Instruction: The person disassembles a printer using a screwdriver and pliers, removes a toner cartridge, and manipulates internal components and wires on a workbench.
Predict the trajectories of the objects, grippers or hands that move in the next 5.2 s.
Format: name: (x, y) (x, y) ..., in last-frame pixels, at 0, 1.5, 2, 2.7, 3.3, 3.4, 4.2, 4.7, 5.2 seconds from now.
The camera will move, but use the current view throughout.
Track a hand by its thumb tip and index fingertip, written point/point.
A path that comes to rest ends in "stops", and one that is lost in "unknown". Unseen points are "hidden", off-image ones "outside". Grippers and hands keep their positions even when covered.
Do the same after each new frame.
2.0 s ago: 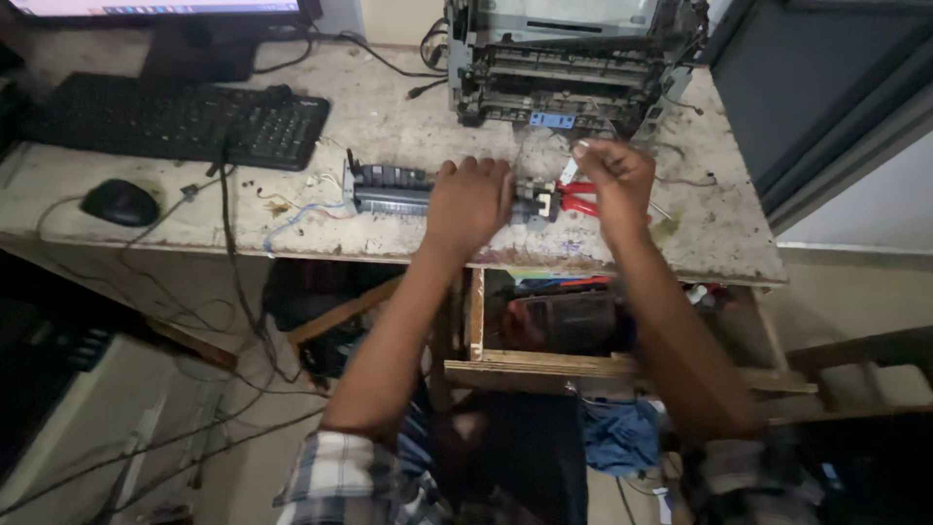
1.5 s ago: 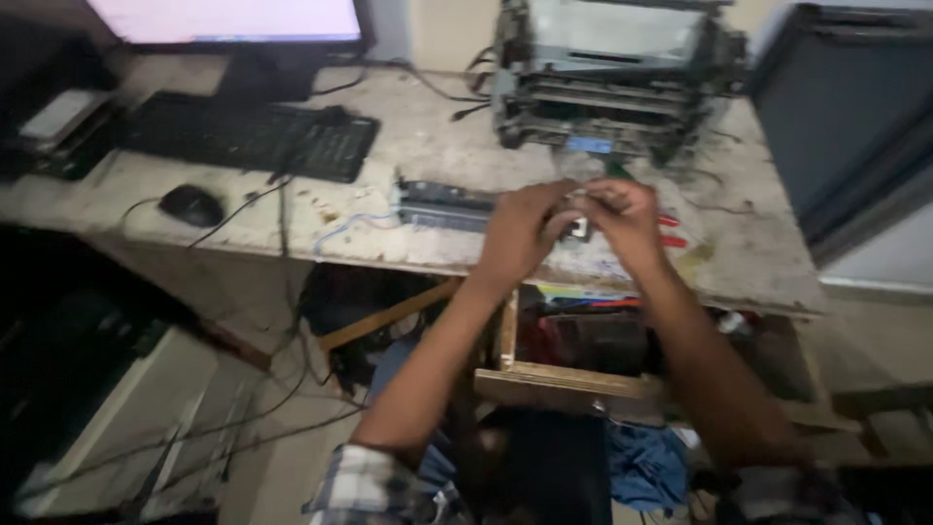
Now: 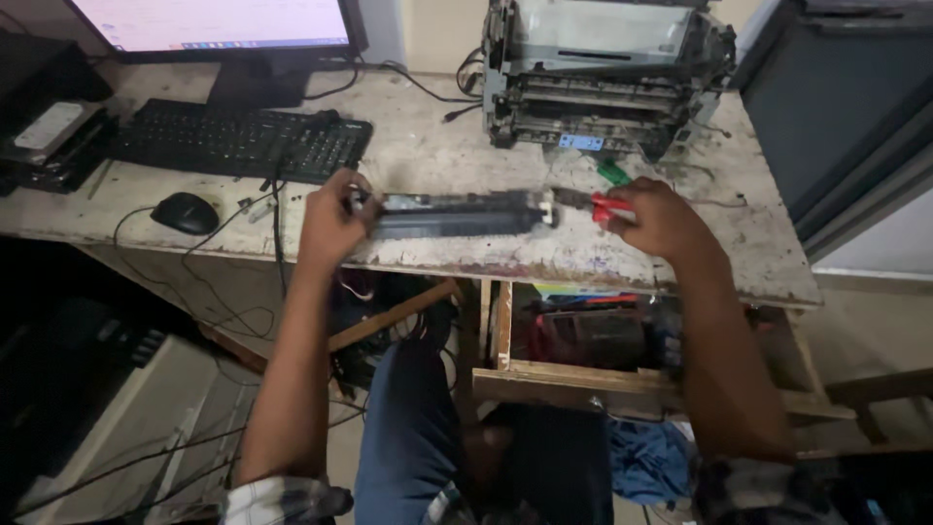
long black printer fuser assembly with wires: (455, 214) (475, 217) (491, 216) (479, 120) (448, 138) (446, 140) (436, 137) (419, 144) (435, 157)
red-handled pliers: (601, 206) (553, 192) (567, 178) (614, 182) (532, 198) (538, 196) (535, 197) (532, 212) (600, 196)
left hand: (381, 199)/(367, 193) (446, 298)/(454, 252) (499, 285)/(510, 256) (516, 141)/(484, 73) (509, 141)/(499, 77) (509, 143)/(498, 83) (504, 149)/(502, 100) (490, 149)/(491, 103) (513, 169)/(512, 104)
right hand: (601, 226)/(606, 199) (560, 212)/(560, 189) (571, 196)/(573, 169) (617, 181)/(609, 163) (534, 222)/(522, 207) (539, 219)/(525, 210) (538, 216)/(528, 227) (529, 217)/(523, 237) (609, 218)/(602, 199)

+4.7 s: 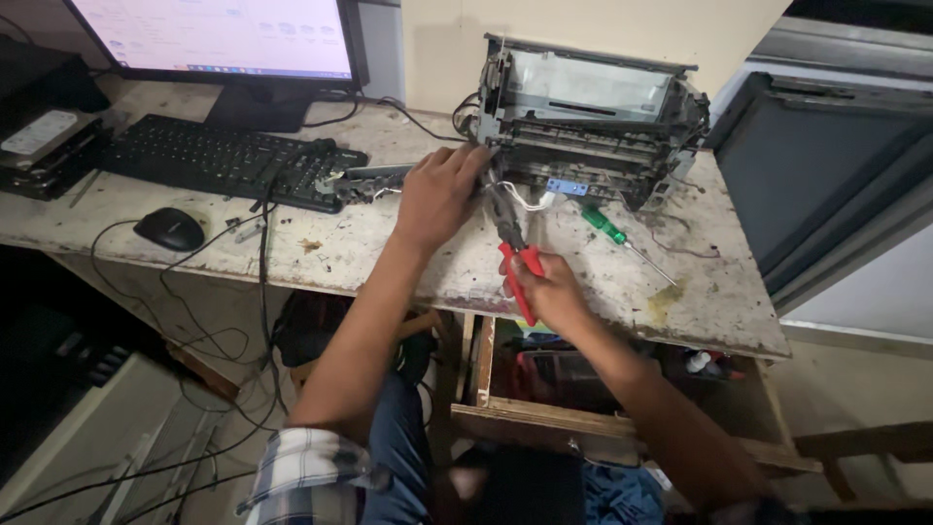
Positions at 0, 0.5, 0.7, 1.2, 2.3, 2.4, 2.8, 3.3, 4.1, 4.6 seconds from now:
long black printer fuser assembly with wires: (411, 181) (426, 195) (450, 208) (450, 229) (458, 228) (457, 228) (460, 228) (455, 228) (455, 228) (464, 234)
red-handled pliers: (516, 255) (582, 243) (603, 241) (618, 290) stops
small curved black plastic lever: hidden hidden hidden hidden hidden hidden (498, 255) (512, 259) (376, 246) (299, 238)
left hand: (479, 190)/(483, 148) (500, 211)/(502, 150) (516, 237)/(533, 200) (499, 277)/(513, 224) (519, 257)/(511, 241) (517, 256)/(510, 239) (523, 248)/(511, 231) (534, 255)/(539, 234) (319, 240)/(295, 199) (478, 272)/(488, 212)
right hand: (513, 257)/(506, 276) (590, 263)/(583, 244) (595, 261)/(610, 237) (525, 275)/(515, 249) (536, 259)/(529, 243) (538, 257)/(526, 247) (557, 233)/(552, 218) (550, 241)/(553, 221) (559, 235)/(558, 218) (562, 233)/(554, 227)

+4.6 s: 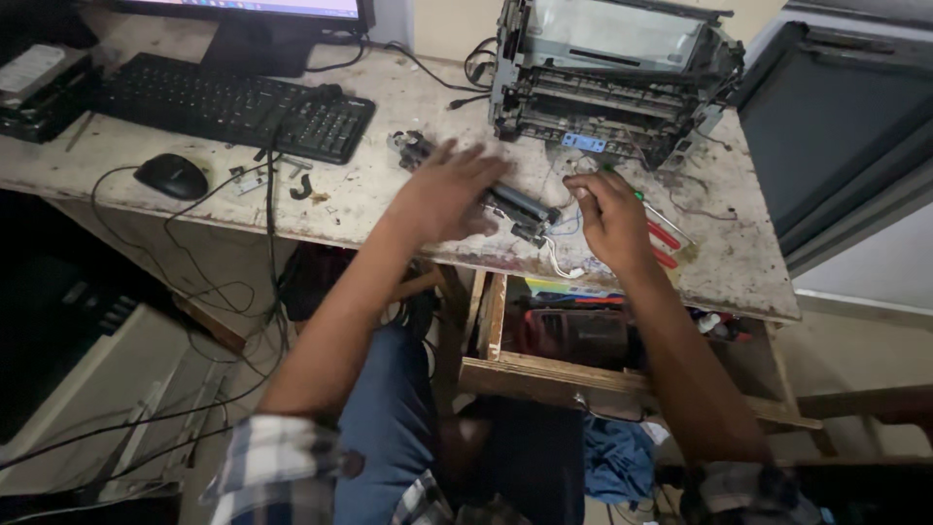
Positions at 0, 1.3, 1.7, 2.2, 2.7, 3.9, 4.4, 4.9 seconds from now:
long black printer fuser assembly with wires: (478, 187) (467, 203) stops
left hand: (489, 228)/(501, 165) (514, 235)/(481, 195) stops
right hand: (577, 189)/(569, 183) (567, 207)/(563, 198) (559, 198)/(560, 191) (556, 201)/(560, 194) (557, 210)/(555, 204) (571, 208)/(592, 209) (568, 233)/(577, 223) (581, 228)/(583, 219)

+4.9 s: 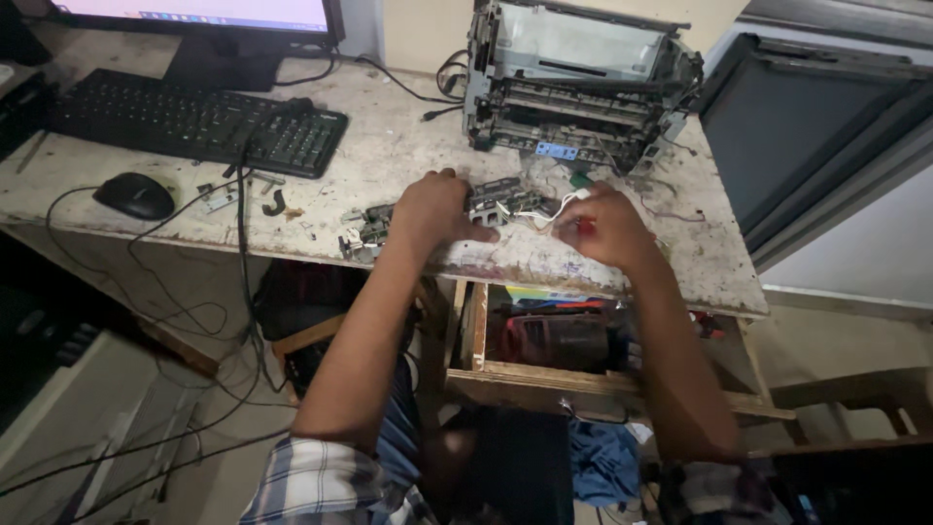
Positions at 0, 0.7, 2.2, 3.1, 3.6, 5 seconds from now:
red-handled pliers: (588, 226) (589, 227) (633, 200) (641, 213) stops
left hand: (492, 243)/(457, 204) (492, 239)/(458, 204) (492, 239)/(460, 199) (493, 240)/(463, 200) (493, 240)/(464, 198) (498, 225)/(465, 196)
right hand: (555, 235)/(557, 226) (578, 205)/(577, 188) (607, 192)/(612, 186) (530, 230)/(532, 222) (532, 239)/(552, 239) (527, 232)/(531, 225)

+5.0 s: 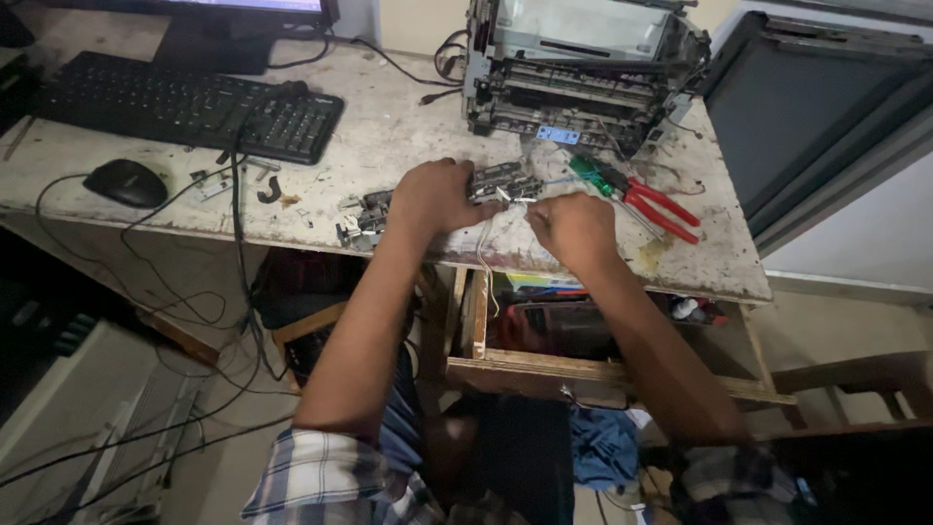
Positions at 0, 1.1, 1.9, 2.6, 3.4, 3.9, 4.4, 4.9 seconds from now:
long black printer fuser assembly with wires: (442, 201) (443, 200) (443, 200) (444, 199) (444, 199) (447, 204) (454, 213) (454, 216)
left hand: (498, 211)/(464, 181) (499, 208)/(464, 183) (499, 204)/(466, 184) (492, 201)/(465, 184) (491, 201)/(466, 182) (485, 220)/(469, 191) (492, 219)/(480, 195) (494, 222)/(483, 199)
right hand: (527, 218)/(532, 210) (532, 208)/(532, 200) (546, 206)/(549, 206) (533, 222)/(539, 208) (509, 228)/(508, 209) (518, 204)/(524, 190) (522, 200)/(522, 198) (511, 207)/(522, 197)

